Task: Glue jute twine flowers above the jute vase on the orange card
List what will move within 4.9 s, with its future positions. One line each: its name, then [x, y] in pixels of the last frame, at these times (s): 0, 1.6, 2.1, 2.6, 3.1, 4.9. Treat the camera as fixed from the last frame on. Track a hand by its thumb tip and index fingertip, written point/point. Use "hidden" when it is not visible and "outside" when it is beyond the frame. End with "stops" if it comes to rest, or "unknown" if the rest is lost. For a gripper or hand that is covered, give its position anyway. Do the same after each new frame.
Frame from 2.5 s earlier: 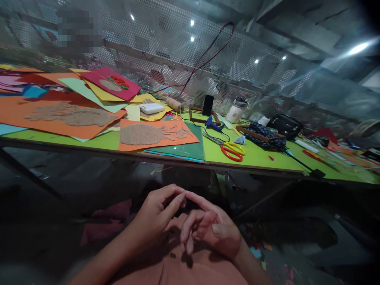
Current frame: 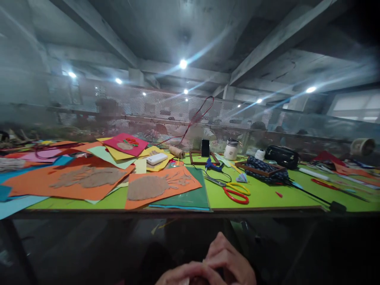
red and yellow scissors: [230, 188] [230, 188] [230, 188] [230, 188] [230, 188] [221, 181]

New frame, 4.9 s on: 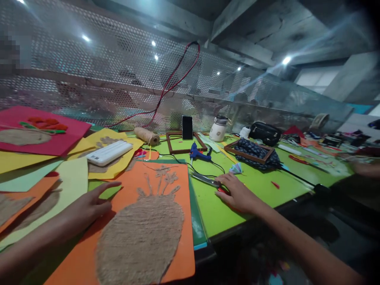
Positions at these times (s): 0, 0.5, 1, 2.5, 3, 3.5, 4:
green plastic folder: [197, 218] [162, 226] [109, 238] stops
red and yellow scissors: [216, 184] [216, 169] [216, 169] [223, 173] stops
strand of jute twine: hidden hidden hidden [132, 152] [135, 161] [146, 173] [145, 173]
small light blue folded paper: [236, 169] [246, 164] [250, 169] stops
right hand: [217, 192]/[213, 183] [217, 171]/[213, 169] [202, 170]/[198, 168] [165, 168]/[160, 163] [175, 164]/[169, 162] [168, 165]/[162, 165] [162, 170]/[157, 167]

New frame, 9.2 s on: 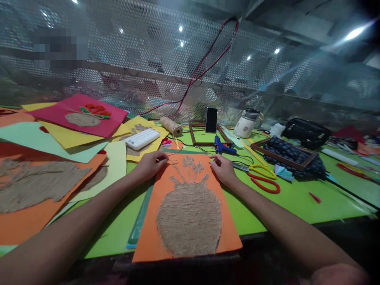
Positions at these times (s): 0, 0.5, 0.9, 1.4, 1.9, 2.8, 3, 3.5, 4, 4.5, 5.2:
right hand: [211, 162]/[208, 159] [211, 162]/[208, 160] [211, 162]/[208, 160] [211, 162]/[209, 161] [210, 163]/[208, 162] [210, 162]/[208, 163] [210, 163]/[208, 163] [210, 163]/[208, 163] [210, 163]/[208, 163] [210, 163]/[208, 163] [242, 134]/[238, 139]

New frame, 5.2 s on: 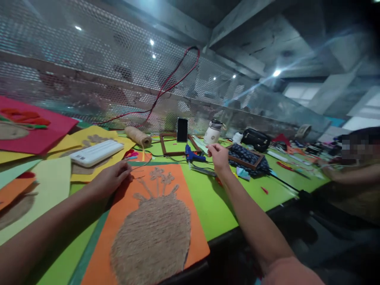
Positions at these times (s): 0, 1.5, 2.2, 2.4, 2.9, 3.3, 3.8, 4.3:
blue glue gun: [193, 155] [193, 155] [193, 155] [193, 155] [193, 155] [193, 155] [191, 155] [208, 129]
strand of jute twine: [137, 173] [142, 171] [144, 178] [145, 177] [141, 176] [134, 171] stops
left hand: [134, 172]/[130, 173] [137, 173]/[138, 174] [139, 176]/[139, 179] [139, 176]/[139, 179] [133, 173]/[135, 177] [127, 163]/[126, 168] [130, 165]/[127, 170] [129, 165]/[128, 170]
right hand: [208, 144]/[205, 149] [146, 174]/[145, 177] [150, 179]/[149, 180] [150, 178]/[149, 180] [149, 174]/[148, 177] [182, 142]/[183, 143] [197, 160]/[194, 154] [206, 137]/[209, 130]

